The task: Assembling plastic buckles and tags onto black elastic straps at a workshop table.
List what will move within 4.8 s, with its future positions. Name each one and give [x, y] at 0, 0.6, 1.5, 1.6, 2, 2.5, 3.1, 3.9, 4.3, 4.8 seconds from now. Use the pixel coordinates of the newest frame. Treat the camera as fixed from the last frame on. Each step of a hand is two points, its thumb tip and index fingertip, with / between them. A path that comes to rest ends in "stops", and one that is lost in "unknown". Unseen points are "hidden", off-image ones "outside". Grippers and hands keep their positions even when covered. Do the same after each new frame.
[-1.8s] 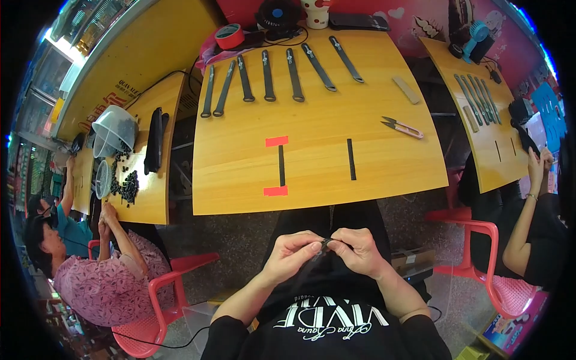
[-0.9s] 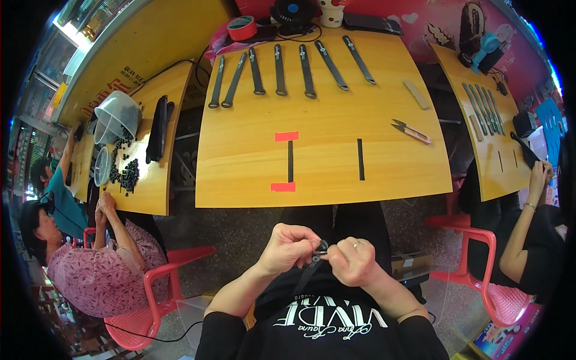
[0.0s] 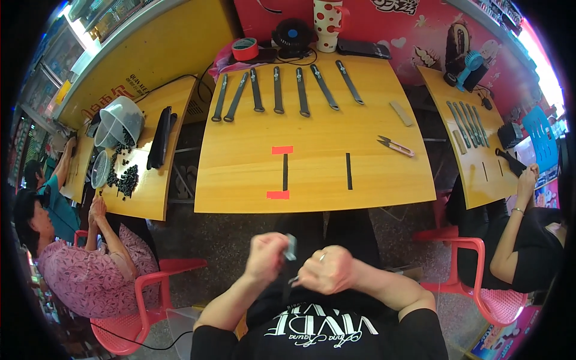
black strap with white logo: hidden [401, 273] [369, 72] [369, 74] stops
black strap with white logo: [289, 256] [200, 243] hidden hidden hidden [297, 265] [312, 269] [321, 266] [322, 282] [271, 276]
awl with wooden handle: [297, 281] hidden hidden hidden hidden [362, 228] [333, 256] [332, 269] [330, 278] [328, 291]
left hand: [284, 238]/[287, 246] [175, 216]/[183, 218] [308, 208]/[317, 214] [306, 216]/[315, 223] [303, 213]/[313, 219] [318, 232]/[324, 241] [316, 245]/[329, 248] [321, 266]/[322, 267] [316, 282]/[315, 283] [274, 269]/[284, 274]
right hand: [298, 281]/[312, 275] [451, 210]/[443, 214] [384, 52]/[384, 55] [379, 57]/[379, 57] [380, 62]/[383, 56] [369, 238]/[362, 233] [337, 263]/[336, 257] [334, 270]/[337, 255] [327, 286]/[329, 267] [335, 297]/[330, 291]

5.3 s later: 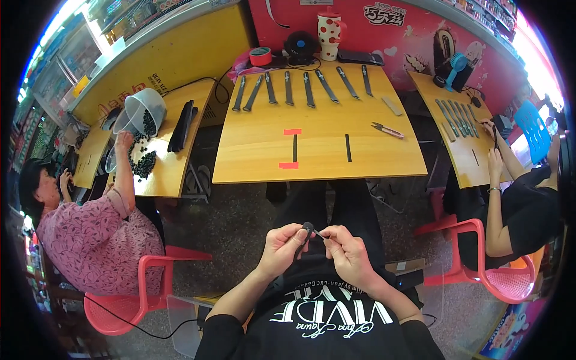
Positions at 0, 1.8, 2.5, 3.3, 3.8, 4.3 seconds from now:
black strap with white logo: [305, 238] [316, 248] [312, 253] [317, 265] [321, 270] [320, 260]
awl with wooden handle: [321, 236] hidden hidden hidden [331, 261] [327, 266]
left hand: [305, 231]/[313, 236] [314, 233]/[323, 230] [316, 235]/[317, 240] [318, 253]/[322, 256] [321, 251]/[326, 254] [321, 244]/[325, 247]
right hand: [327, 241]/[323, 236] [327, 233]/[333, 233] [322, 241]/[325, 241] [324, 255]/[331, 258] [329, 254]/[341, 253] [324, 264]/[337, 264]

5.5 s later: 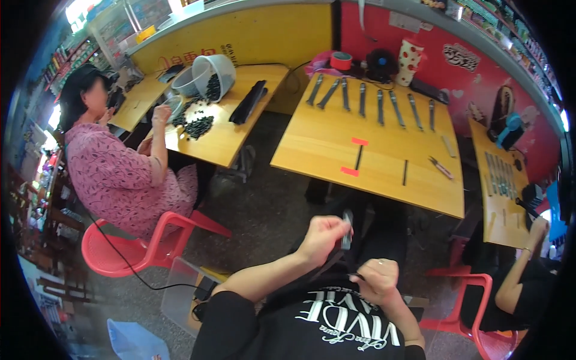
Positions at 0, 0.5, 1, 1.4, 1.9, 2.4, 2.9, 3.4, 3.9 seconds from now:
black strap with white logo: [347, 234] [230, 182] [286, 140] [303, 119] [294, 129] stops
black strap with white logo: [340, 268] [381, 261] [364, 269] [367, 261] [345, 244] [351, 235] [357, 237] [377, 245] [382, 226]
awl with wooden handle: [356, 279] [397, 253] [396, 255] [384, 248] [407, 252] [498, 206] stops
left hand: [343, 221]/[345, 228] [237, 145]/[243, 150] [303, 116]/[294, 117] [320, 131]/[320, 131] [360, 234]/[364, 248] [363, 223]/[365, 234] [367, 232]/[369, 241] [375, 250]/[376, 258] [346, 218]/[353, 223]
right hand: [349, 278]/[362, 275] [397, 245]/[397, 252] [391, 255]/[392, 259] [380, 248]/[383, 248] [411, 256]/[410, 255] [494, 213]/[494, 213] [486, 211]/[490, 207] [388, 242]/[389, 242] [419, 233]/[418, 233]

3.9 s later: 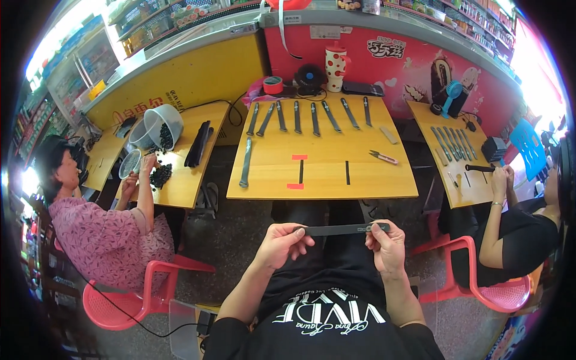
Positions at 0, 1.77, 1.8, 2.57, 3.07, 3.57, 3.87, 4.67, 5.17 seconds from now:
black strap with white logo: [337, 229] [323, 157] stops
left hand: [304, 230]/[311, 233] [291, 174]/[291, 168] stops
right hand: [374, 227]/[373, 227] [358, 170]/[358, 166] stops

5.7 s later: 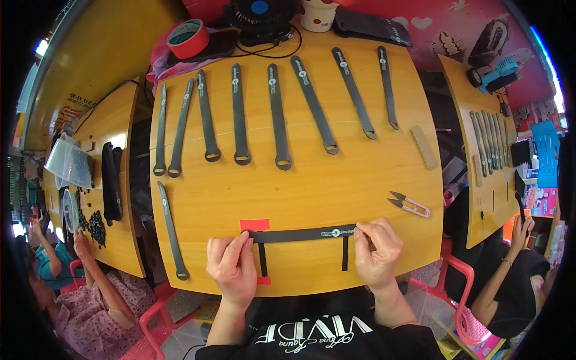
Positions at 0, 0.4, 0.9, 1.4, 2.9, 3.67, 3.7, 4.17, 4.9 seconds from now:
black strap with white logo: [169, 231] [169, 231] [169, 231] [169, 231] [311, 296] [301, 248] [301, 248] [301, 244] [303, 243]
left hand: [248, 242]/[246, 236] [245, 244]/[245, 237] [248, 239]/[248, 234] [262, 247]/[254, 237] [265, 292]/[269, 289] [242, 251]/[241, 244] [242, 251]/[242, 244] [240, 249]/[240, 244] [238, 248]/[238, 244]
right hand: [362, 230]/[361, 228] [360, 234]/[359, 231] [362, 230]/[360, 233] [361, 217]/[361, 217] [363, 285]/[365, 282] [361, 241]/[362, 236] stops

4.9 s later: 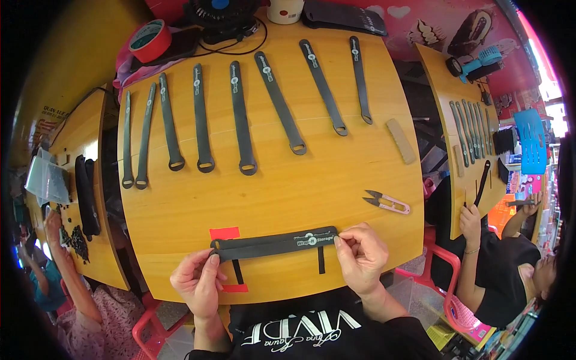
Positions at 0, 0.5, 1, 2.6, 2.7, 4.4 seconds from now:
black strap with white logo: [276, 248] [276, 249] [276, 248] [312, 305] [301, 298] [276, 247]
left hand: [213, 256]/[212, 251] [212, 257]/[213, 252] [214, 256]/[213, 252] [248, 317]/[247, 314] [230, 304]/[229, 300] [213, 255]/[211, 249]
right hand: [339, 240]/[343, 237] [338, 237]/[342, 238] [339, 237]/[343, 238] [384, 270]/[394, 273] [374, 272]/[384, 276] [340, 235]/[344, 238]

